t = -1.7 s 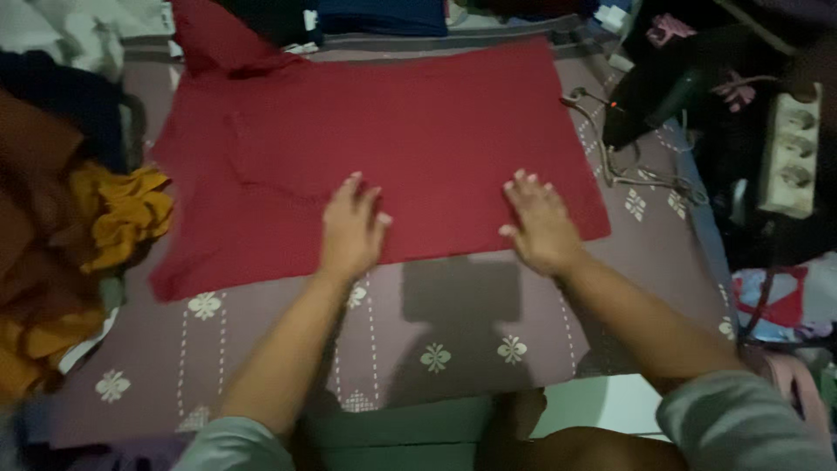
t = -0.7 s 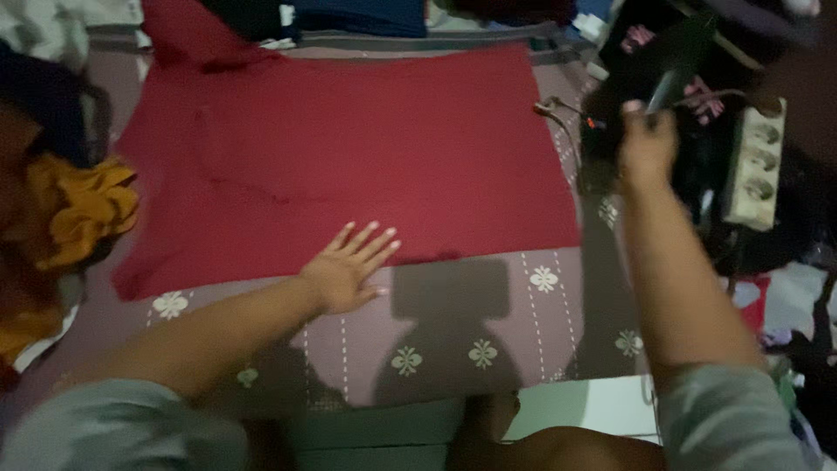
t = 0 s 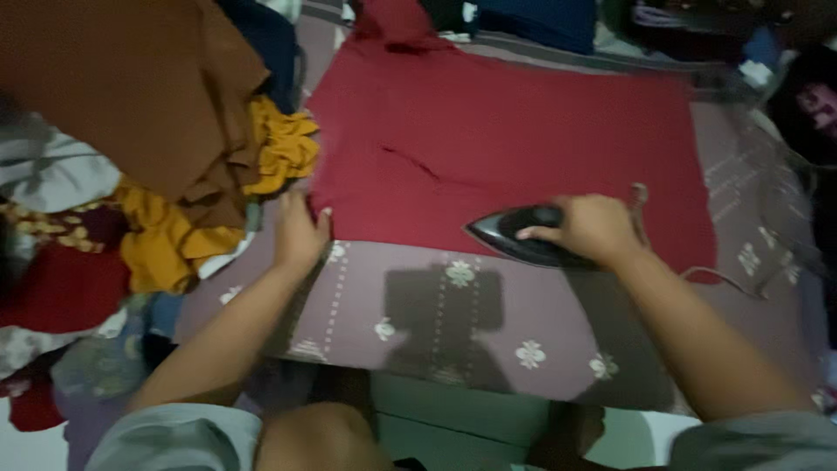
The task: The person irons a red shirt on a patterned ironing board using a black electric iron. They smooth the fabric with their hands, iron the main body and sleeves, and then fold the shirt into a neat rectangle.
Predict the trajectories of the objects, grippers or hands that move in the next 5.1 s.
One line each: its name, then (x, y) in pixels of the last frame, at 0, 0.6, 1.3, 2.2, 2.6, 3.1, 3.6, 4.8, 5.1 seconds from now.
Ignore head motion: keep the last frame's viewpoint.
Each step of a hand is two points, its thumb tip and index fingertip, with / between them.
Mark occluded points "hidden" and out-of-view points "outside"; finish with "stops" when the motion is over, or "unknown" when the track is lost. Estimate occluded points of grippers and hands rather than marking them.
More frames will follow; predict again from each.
red shirt: (504, 154) (491, 154) (469, 156) (507, 140) stops
black electric iron: (536, 235) (386, 215) (321, 211) (542, 240) (731, 222) (685, 251) (689, 260) (539, 184) (542, 190)
left hand: (327, 209)/(307, 191) (318, 176)/(309, 171) (240, 204)/(236, 193) (420, 217)/(417, 172) (472, 225)/(476, 183) (470, 233)/(478, 185) (469, 233)/(476, 186) (465, 221)/(466, 173) (467, 222)/(468, 174)
right hand: (521, 237)/(549, 211) (372, 218)/(407, 191) (300, 221)/(337, 197) (521, 234)/(559, 227) (728, 195)/(762, 215) (670, 256)/(715, 245) (667, 277)/(711, 248) (514, 188)/(554, 177) (522, 190)/(559, 181)

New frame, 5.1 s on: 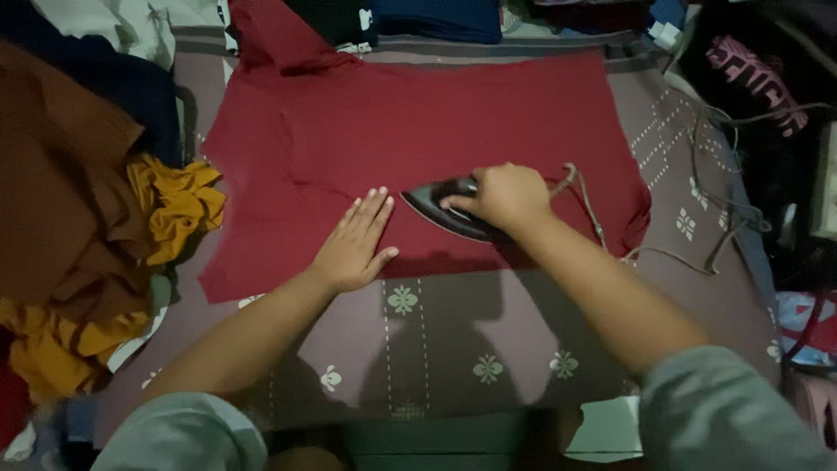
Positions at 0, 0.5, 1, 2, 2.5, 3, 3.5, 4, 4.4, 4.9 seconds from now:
red shirt: (418, 157) (418, 157) (418, 157) (418, 157) (418, 157) (418, 157) (402, 166) (387, 169) (391, 171) (394, 169)
black electric iron: (462, 209) (616, 191) (611, 271) (664, 200) (695, 190) (646, 197) stops
left hand: (396, 250)/(388, 199) (415, 236)/(402, 192) (422, 233)/(403, 186) (432, 263)/(439, 218) (390, 253)/(384, 212) (305, 238)/(295, 218) (246, 188)/(296, 203) (249, 188)/(278, 191) (244, 202)/(236, 184) (243, 231)/(207, 189)
right hand: (445, 207)/(481, 191) (599, 165)/(646, 175) (604, 295)/(632, 267) (659, 170)/(698, 183) (674, 200)/(680, 204) (637, 205)/(671, 208) (307, 178)/(310, 159) (362, 224)/(372, 202) (351, 187)/(352, 179) (340, 228)/(345, 192)

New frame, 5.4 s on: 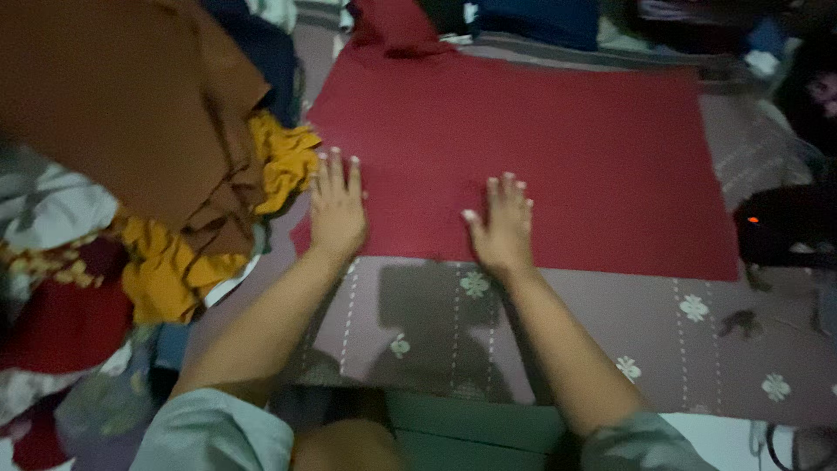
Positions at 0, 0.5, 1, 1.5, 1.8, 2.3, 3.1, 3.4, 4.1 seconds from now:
red shirt: (507, 160) (489, 159) stops
black electric iron: (791, 226) (782, 208) (562, 200) (356, 187) (364, 218) (332, 239) (381, 170) (430, 196) (527, 219)
left hand: (364, 190)/(351, 157) (395, 213)/(376, 173) (334, 211)/(314, 177) (324, 214)/(299, 176) (317, 221)/(293, 178) (258, 188)/(250, 160) (362, 216)/(338, 176) (363, 220)/(337, 183) (426, 225)/(419, 183)
right hand: (467, 215)/(497, 180) (740, 217)/(764, 225) (561, 166)/(597, 176) (339, 159)/(379, 156) (352, 192)/(386, 187) (321, 220)/(354, 211) (372, 141)/(404, 139) (424, 161)/(454, 161) (523, 189)/(558, 195)

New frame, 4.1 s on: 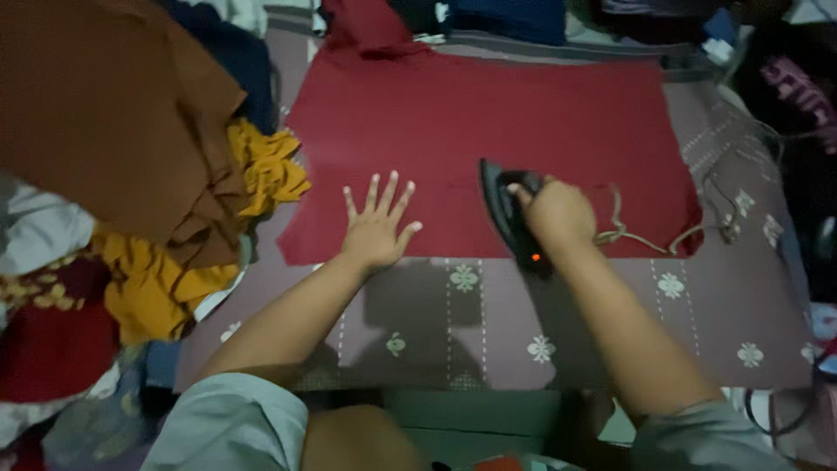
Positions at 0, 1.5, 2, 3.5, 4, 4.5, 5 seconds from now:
red shirt: (484, 154) (484, 154) (484, 154) (484, 154) (478, 182) (470, 180) (483, 202)
black electric iron: (517, 216) (708, 203) outside (780, 150) stops
left hand: (418, 226)/(408, 185) (570, 244)/(556, 196) (593, 242)/(575, 195) (405, 137)/(383, 118) (396, 39)/(332, 37) (346, 55)/(348, 51) (333, 178)/(325, 199)
right hand: (511, 186)/(544, 191) (659, 190)/(691, 184) outside (614, 186)/(633, 169) (587, 93)/(586, 66) (616, 117)/(626, 111) (588, 192)/(625, 181)

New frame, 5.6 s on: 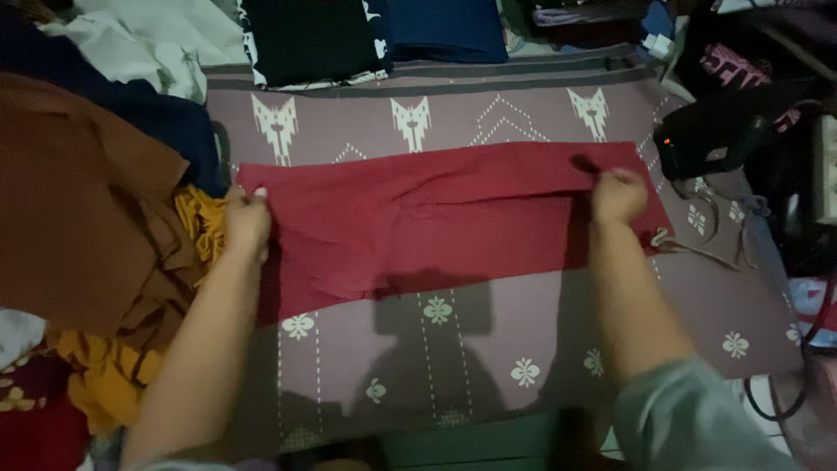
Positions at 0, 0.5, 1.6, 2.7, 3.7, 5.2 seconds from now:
red shirt: (445, 220) (450, 224) (449, 226) (463, 227) (462, 231) (438, 243)
left hand: (262, 189)/(253, 179) (280, 215)/(278, 209) (291, 245)/(273, 234) (264, 174)/(250, 167) (513, 165)/(501, 150) (678, 184)/(665, 149)
right hand: (607, 172)/(615, 167) (627, 192)/(641, 193) (608, 197)/(628, 203) (544, 160)/(550, 149) (657, 201)/(713, 200) (690, 200)/(721, 201)

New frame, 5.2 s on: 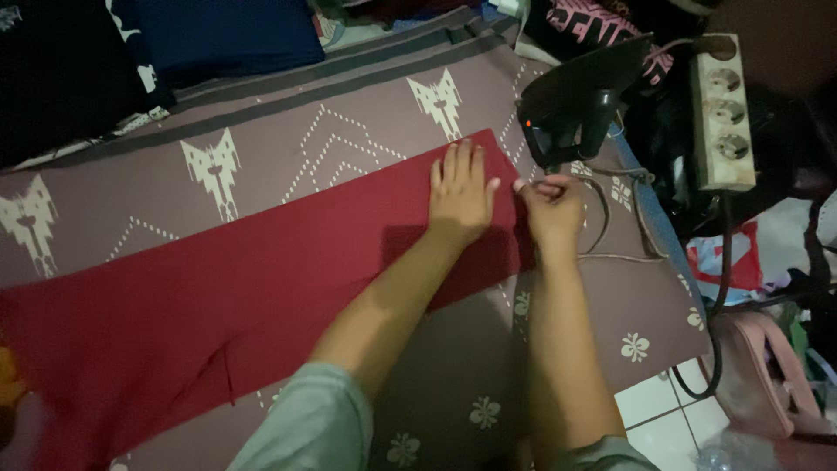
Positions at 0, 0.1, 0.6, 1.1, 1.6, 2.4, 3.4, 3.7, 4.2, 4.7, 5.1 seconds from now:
red shirt: (275, 298) (273, 302) (254, 295) (248, 295) (256, 295) (299, 265) stops
black electric iron: (575, 105) (575, 105) (575, 105) (575, 105) (575, 105) (301, 248) (95, 311) (58, 290) (225, 259) (234, 313) (322, 220)
left hand: (497, 179)/(476, 143) (515, 220)/(474, 164) (413, 170)/(417, 173) (468, 205)/(468, 192) (485, 251)/(469, 201) (76, 299)/(29, 267) outside outside (37, 285)/outside (34, 282)/outside (199, 247)/(164, 225)
right hand: (522, 186)/(550, 180) (542, 177)/(575, 173) (483, 192)/(470, 194) (506, 157)/(488, 162) (527, 158)/(569, 154) (254, 266)/(283, 219) (27, 347)/(63, 290) outside/(33, 259) (155, 274)/(207, 238) (186, 329)/(230, 291) (271, 207)/(312, 187)

